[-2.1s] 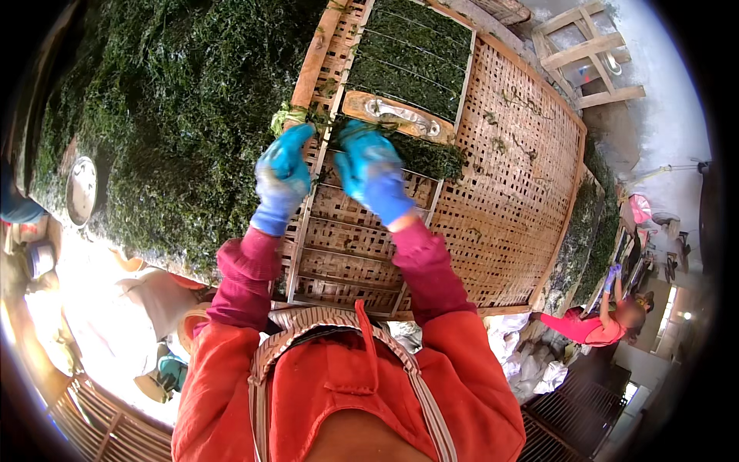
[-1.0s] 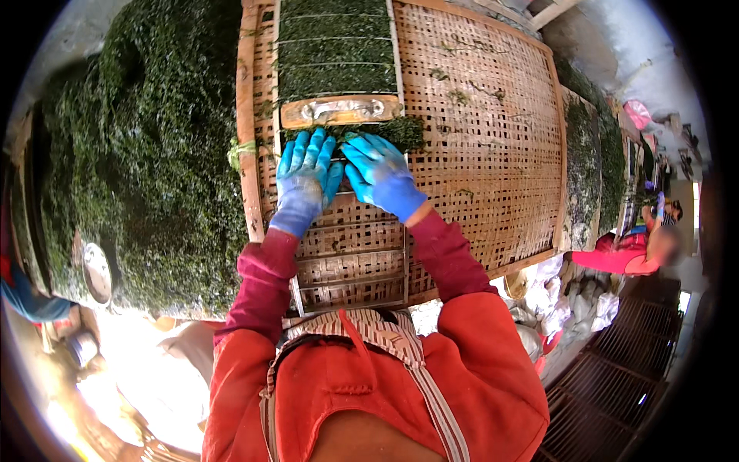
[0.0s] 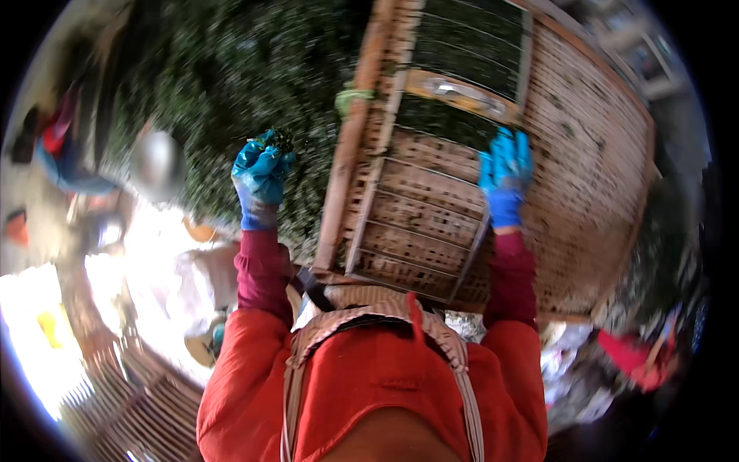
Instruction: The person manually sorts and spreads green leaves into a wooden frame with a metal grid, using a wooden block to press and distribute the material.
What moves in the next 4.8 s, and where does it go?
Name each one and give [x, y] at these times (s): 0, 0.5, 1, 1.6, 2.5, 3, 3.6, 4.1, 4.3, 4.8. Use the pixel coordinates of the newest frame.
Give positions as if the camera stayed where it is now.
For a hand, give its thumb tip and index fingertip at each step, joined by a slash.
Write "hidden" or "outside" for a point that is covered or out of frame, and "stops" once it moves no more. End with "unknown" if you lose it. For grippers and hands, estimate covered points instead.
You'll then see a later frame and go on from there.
wooden block with metal handle: [462, 97] [462, 97] [462, 97] [462, 97] [462, 97] [462, 97] [440, 121] [447, 124] stops
bunch of green leaves: hidden hidden hidden hidden hidden hidden hidden hidden [303, 90] [242, 96]
small clump of green leaves: [278, 142] [489, 137] hidden hidden hidden hidden hidden hidden hidden hidden
left hand: [272, 151]/[269, 139] [483, 167]/[487, 137] [442, 147]/[447, 116] [436, 157]/[444, 129] [388, 120]/[376, 91] [432, 101]/[432, 75] [445, 127]/[451, 115] [304, 111]/[306, 68] [308, 119]/[316, 98] [233, 115]/[218, 82]
right hand: [488, 153]/[495, 144] [522, 163]/[540, 136] [517, 135]/[516, 106] [446, 157]/[449, 127] [438, 141]/[458, 87] [497, 154]/[498, 131] [488, 95]/[497, 72] [480, 94]/[483, 80] [484, 97]/[489, 84] [473, 94]/[488, 74]

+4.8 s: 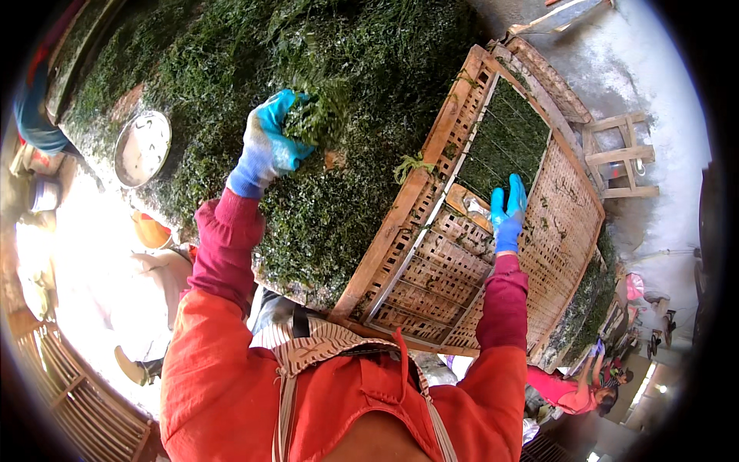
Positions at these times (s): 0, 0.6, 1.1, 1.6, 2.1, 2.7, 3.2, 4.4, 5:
bunch of green leaves: [318, 118] [304, 57] [343, 212] [431, 292] [430, 214] [464, 234] [459, 230] stops
left hand: [313, 141]/[311, 93] [294, 78]/[285, 53] [315, 231]/[369, 232] [456, 301]/[463, 293] [404, 170]/[390, 143] [447, 241]/[453, 219] [288, 202]/[259, 178] [441, 240]/[454, 217] [409, 210]/[430, 181]
right hand: [498, 189]/[513, 176] [307, 129]/[300, 122] [348, 258]/[340, 254] [422, 324]/[417, 318] [464, 246]/[465, 232] [489, 251]/[496, 234] [468, 249]/[471, 233] [460, 252]/[467, 235] [418, 231]/[421, 213]

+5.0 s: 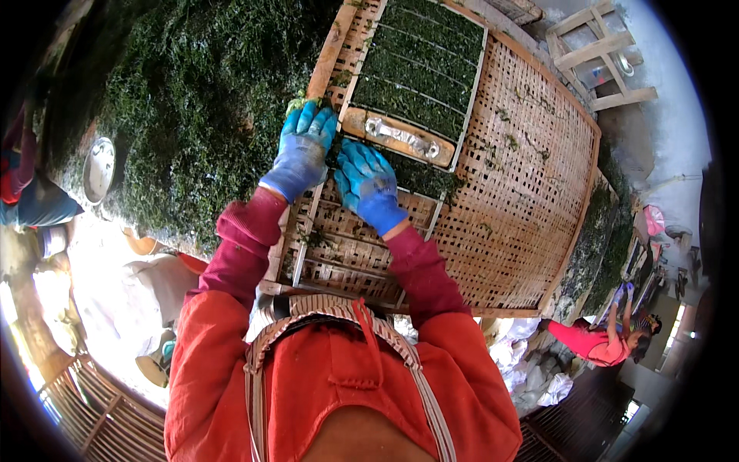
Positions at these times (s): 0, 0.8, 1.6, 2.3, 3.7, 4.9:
left hand: [320, 155]/[335, 118] [350, 184]/[363, 155] [218, 172]/[219, 169] [213, 166]/[208, 136] [387, 199]/[397, 171] [375, 190]/[366, 152]
right hand: [340, 176]/[340, 156] [352, 183]/[352, 170] [422, 193]/[425, 175] [418, 192]/[438, 169] [459, 181]/[462, 164] [408, 206]/[409, 183]

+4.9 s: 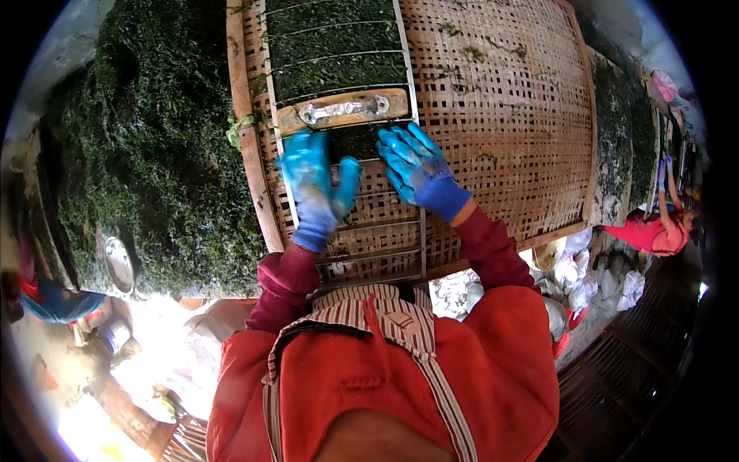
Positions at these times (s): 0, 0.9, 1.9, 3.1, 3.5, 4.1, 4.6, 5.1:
wooden block with metal handle: [343, 110] [357, 147] [350, 144] stops
bunch of green leaves: hidden hidden [227, 162] [161, 51] [191, 135] [220, 156] [331, 246] [328, 165]
left hand: [347, 171]/[321, 139] [332, 146]/[327, 135] [209, 184]/[211, 161] [210, 179]/[207, 157] [153, 164]/[154, 146] [171, 224]/[191, 216] [316, 251]/[337, 231] [259, 179]/[236, 173]
right hand: [392, 171]/[381, 148] [415, 104]/[415, 82] [392, 98]/[392, 79] [65, 86]/[69, 89] [190, 133]/[186, 133] [189, 193]/[200, 191] [338, 289]/[336, 274] [370, 164]/[374, 155]

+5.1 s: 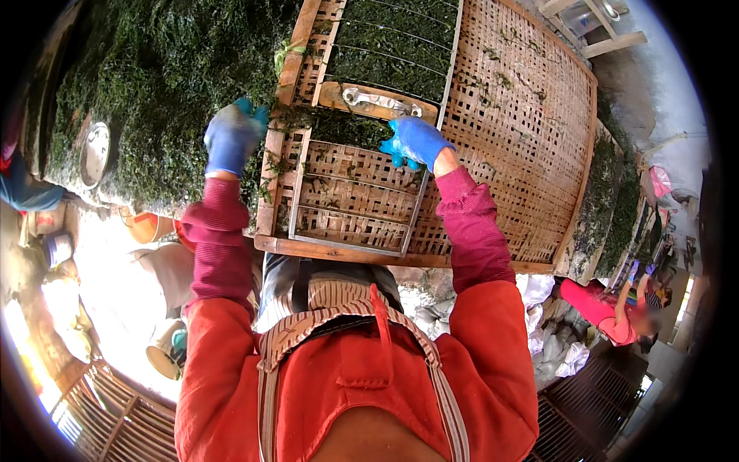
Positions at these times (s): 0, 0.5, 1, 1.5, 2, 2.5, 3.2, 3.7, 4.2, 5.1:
bunch of green leaves: [341, 127] [373, 134] stops
small clump of green leaves: hidden hidden hidden [149, 153] [380, 112] hidden hidden hidden hidden hidden
left hand: [276, 109]/[255, 99] [342, 128]/[343, 92] [202, 164]/[163, 171] [149, 155]/[147, 144] [327, 113]/[342, 102] [336, 149]/[335, 121] [300, 141]/[306, 90] [391, 146]/[388, 142] [341, 155]/[347, 119] [190, 172]/[187, 158]
right hand: [383, 135]/[386, 133] [478, 147]/[482, 131] [397, 156]/[392, 136] [393, 155]/[385, 135] [394, 164]/[388, 139] [386, 160]/[383, 137] [346, 144]/[343, 126] [323, 160]/[324, 133] [351, 159]/[351, 137] [409, 159]/[414, 139]

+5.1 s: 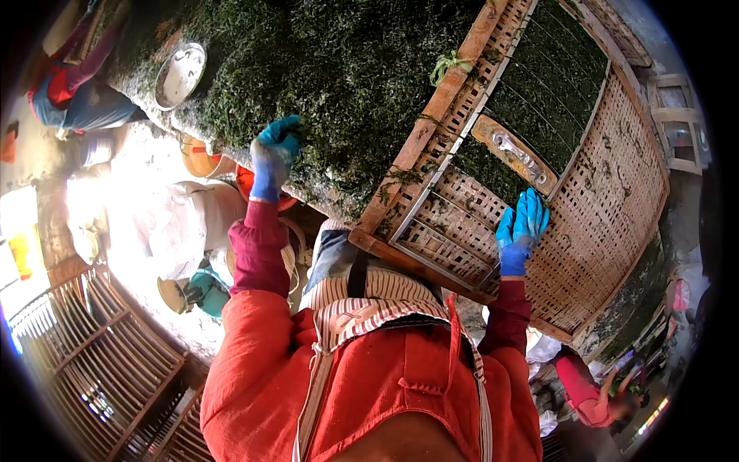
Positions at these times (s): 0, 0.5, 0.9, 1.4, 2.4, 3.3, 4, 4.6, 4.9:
small clump of green leaves: [296, 134] [324, 100] [513, 184] hidden hidden hidden hidden hidden hidden
left hand: [297, 133]/[298, 118] [326, 114]/[324, 92] [498, 191]/[511, 164] [497, 205]/[518, 191] [460, 173]/[470, 143] [478, 201]/[493, 179] [445, 148]/[463, 129] [412, 182]/[413, 149] [360, 141]/[354, 116]
right hand: [511, 208]/[522, 193] [513, 212]/[525, 196] [534, 225]/[554, 219] [531, 218]/[551, 193] [525, 200]/[549, 189] [504, 205]/[509, 185] [503, 204]/[513, 182] [471, 193]/[474, 172] [454, 174]/[453, 151]

